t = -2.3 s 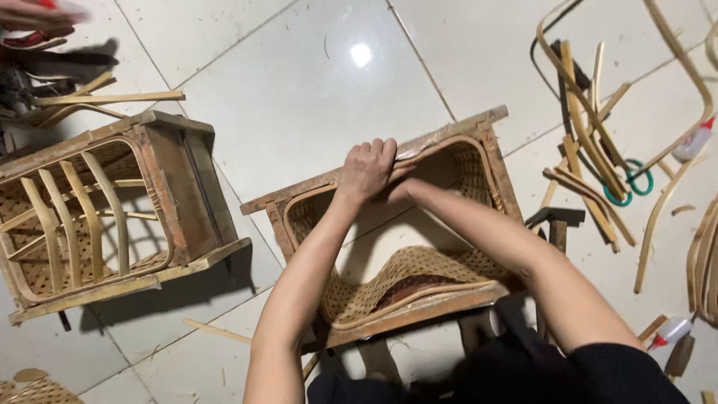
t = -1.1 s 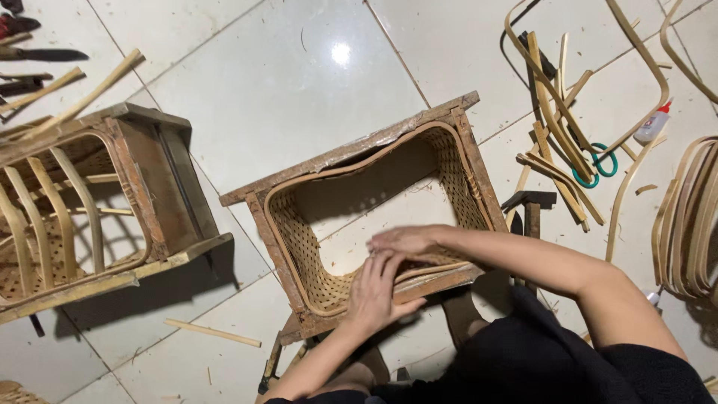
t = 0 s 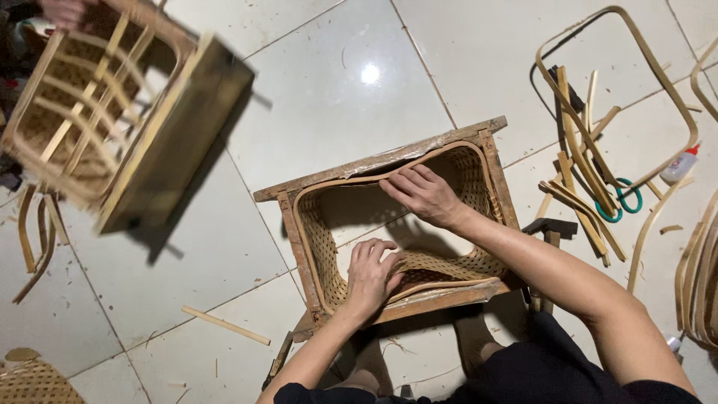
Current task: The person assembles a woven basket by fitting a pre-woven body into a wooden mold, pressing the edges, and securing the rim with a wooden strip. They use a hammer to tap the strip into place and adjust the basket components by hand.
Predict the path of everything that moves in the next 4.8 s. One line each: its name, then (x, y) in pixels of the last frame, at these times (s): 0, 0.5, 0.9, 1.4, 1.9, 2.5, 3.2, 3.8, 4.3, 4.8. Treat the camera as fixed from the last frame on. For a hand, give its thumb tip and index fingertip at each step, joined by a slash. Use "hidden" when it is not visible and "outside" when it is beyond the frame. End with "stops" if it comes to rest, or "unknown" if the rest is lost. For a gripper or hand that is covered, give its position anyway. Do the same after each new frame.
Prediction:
left hand: (400, 275)/(399, 254) (418, 270)/(408, 240) (438, 317)/(430, 270) (434, 315)/(432, 269) (432, 316)/(427, 277) (424, 317)/(419, 273) (427, 316)/(425, 280) (427, 312)/(424, 282) (408, 180)/(379, 148) (412, 173)/(380, 157)
right hand: (401, 193)/(383, 179) (451, 162)/(453, 122) (488, 136)/(466, 113) (400, 259)/(392, 258) (404, 263)/(396, 264) (403, 265)/(394, 265) (406, 268)/(398, 267) (404, 258)/(398, 257) (385, 193)/(390, 202) (380, 199)/(376, 201)

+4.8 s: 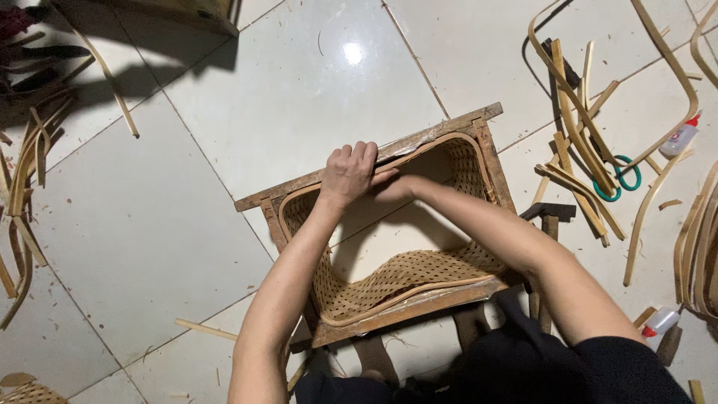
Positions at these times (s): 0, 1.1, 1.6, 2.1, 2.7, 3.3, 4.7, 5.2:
rectangular bamboo rim hoop: (611, 79) (613, 80) (479, 58) (503, 87) (389, 169) (394, 225) (399, 226) (393, 220)
left hand: (397, 173)/(362, 157) (396, 194)/(379, 153) (427, 195)/(421, 159) (411, 256)/(430, 246) (392, 240)/(404, 223) (435, 265)/(439, 256) (460, 224)/(468, 204) (406, 203)/(408, 185)
right hand: (365, 199)/(363, 200) (575, 125)/(589, 110) (475, 178)/(474, 174) (482, 148)/(475, 115) (527, 120)/(507, 103) (415, 166)/(415, 156) (462, 174)/(459, 171) (478, 147)/(457, 136)

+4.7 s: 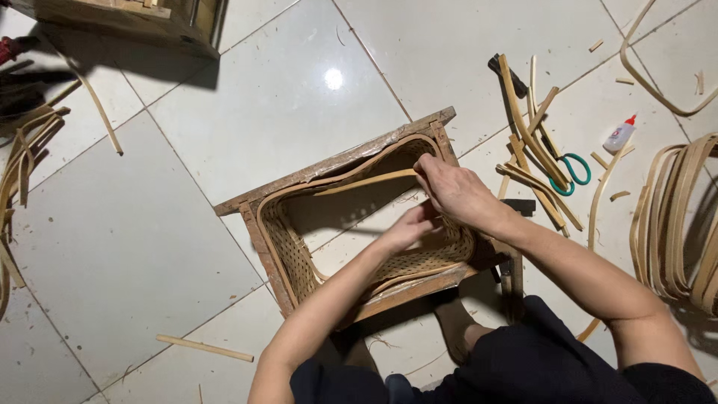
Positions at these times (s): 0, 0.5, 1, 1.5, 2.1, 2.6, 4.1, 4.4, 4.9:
rectangular bamboo rim hoop: (376, 230) (369, 224) (375, 225) (369, 225) (363, 229) (367, 232) (364, 233) (370, 231) (356, 228)
left hand: (435, 229)/(442, 210) (383, 211)/(383, 193) (342, 208)/(343, 189) (346, 202)/(346, 202) (332, 195)/(336, 193) (333, 285)/(315, 282) (380, 292)/(386, 279) (389, 300)/(390, 279) (374, 308)/(375, 280)
right hand: (430, 177)/(427, 175) (444, 155)/(425, 145) (456, 198)/(432, 172) (448, 210)/(426, 179) (392, 252)/(396, 250) (378, 268)/(379, 263) (406, 284)/(390, 274) (405, 295)/(396, 276) (394, 288)/(386, 278)

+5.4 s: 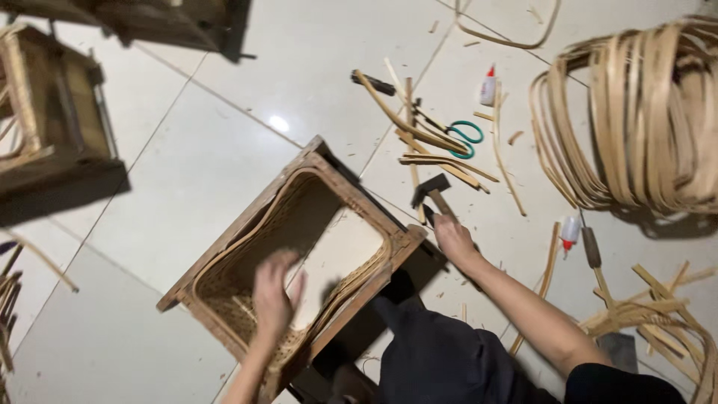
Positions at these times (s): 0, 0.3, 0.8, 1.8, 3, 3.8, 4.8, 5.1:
wooden-handled knife: (447, 238) (448, 257) (402, 213) (406, 207) (454, 249) hidden hidden hidden
left hand: (305, 272)/(292, 252) (265, 224)/(240, 204) (282, 215)/(250, 210) (292, 207)/(261, 209) (346, 311)/(333, 292) (349, 337)/(327, 307) (346, 336)/(330, 317) (337, 346)/(315, 317)
right hand: (441, 225)/(441, 220) (438, 237)/(444, 229) (372, 202)/(381, 197) (360, 198)/(372, 203) (430, 204)/(431, 203) (346, 304)/(341, 295) (350, 325)/(333, 305) (362, 262)/(348, 244)

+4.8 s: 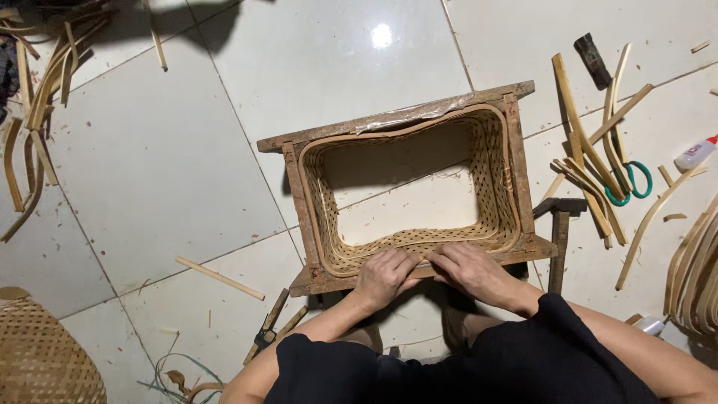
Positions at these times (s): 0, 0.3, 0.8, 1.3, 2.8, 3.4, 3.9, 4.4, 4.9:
woven basket body: (408, 191) (393, 197) (404, 192) stops
rectangular bamboo rim hoop: (408, 192) (393, 198) (405, 193) stops
wooden-handled knife: hidden hidden (548, 258) (668, 180) (315, 206) (284, 224) (297, 213) (309, 174) (287, 184)
left hand: (419, 285)/(414, 259) (412, 289)/(409, 252) (344, 283)/(341, 257) (340, 287)/(334, 256) (334, 257)/(309, 241) (335, 259)/(317, 246) (335, 263)/(326, 264) (328, 252)/(304, 233) (333, 257)/(320, 245)
right hand: (435, 279)/(429, 252) (487, 234)/(484, 209) (531, 247)/(534, 233) (626, 202)/(640, 174) (334, 232)/(334, 221) (323, 244)/(322, 234) (320, 236)/(321, 220) (327, 209)/(325, 197) (318, 215)/(320, 203)

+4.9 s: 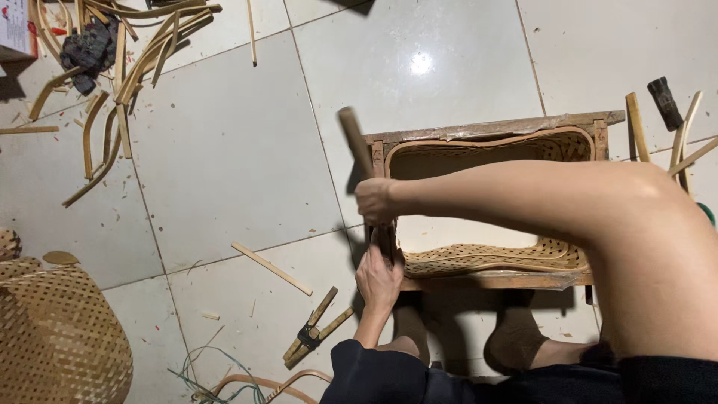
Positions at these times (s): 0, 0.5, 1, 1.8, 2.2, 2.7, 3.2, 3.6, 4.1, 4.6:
woven basket body: (489, 202) (489, 202) (489, 202) (489, 202) (489, 202) (489, 202) (489, 202) (475, 207) (471, 208) (469, 207)
rectangular bamboo rim hoop: (489, 204) (489, 204) (489, 204) (489, 204) (489, 204) (489, 204) (489, 204) (473, 208) (469, 210) (466, 208)
wooden-handled knife: (368, 180) (394, 144) (377, 159) (345, 159) (583, 95) (631, 201) (620, 228) stops
left hand: (393, 260)/(381, 247) (394, 252)/(384, 223) (392, 253)/(387, 226) (389, 253)/(374, 228) (388, 253)/(378, 226) (384, 250)/(374, 225) (411, 246)/(411, 224) (468, 261)/(465, 260) (465, 264)/(462, 261) (486, 264)/(465, 263)
right hand: (384, 216)/(392, 204) (395, 182)/(395, 174) (386, 190)/(395, 177) (361, 186)/(373, 172) (556, 101)/(561, 102) (603, 177)/(622, 166) (633, 147)/(635, 141) (493, 191)/(484, 160) (487, 180)/(479, 169) (487, 178)/(481, 161)

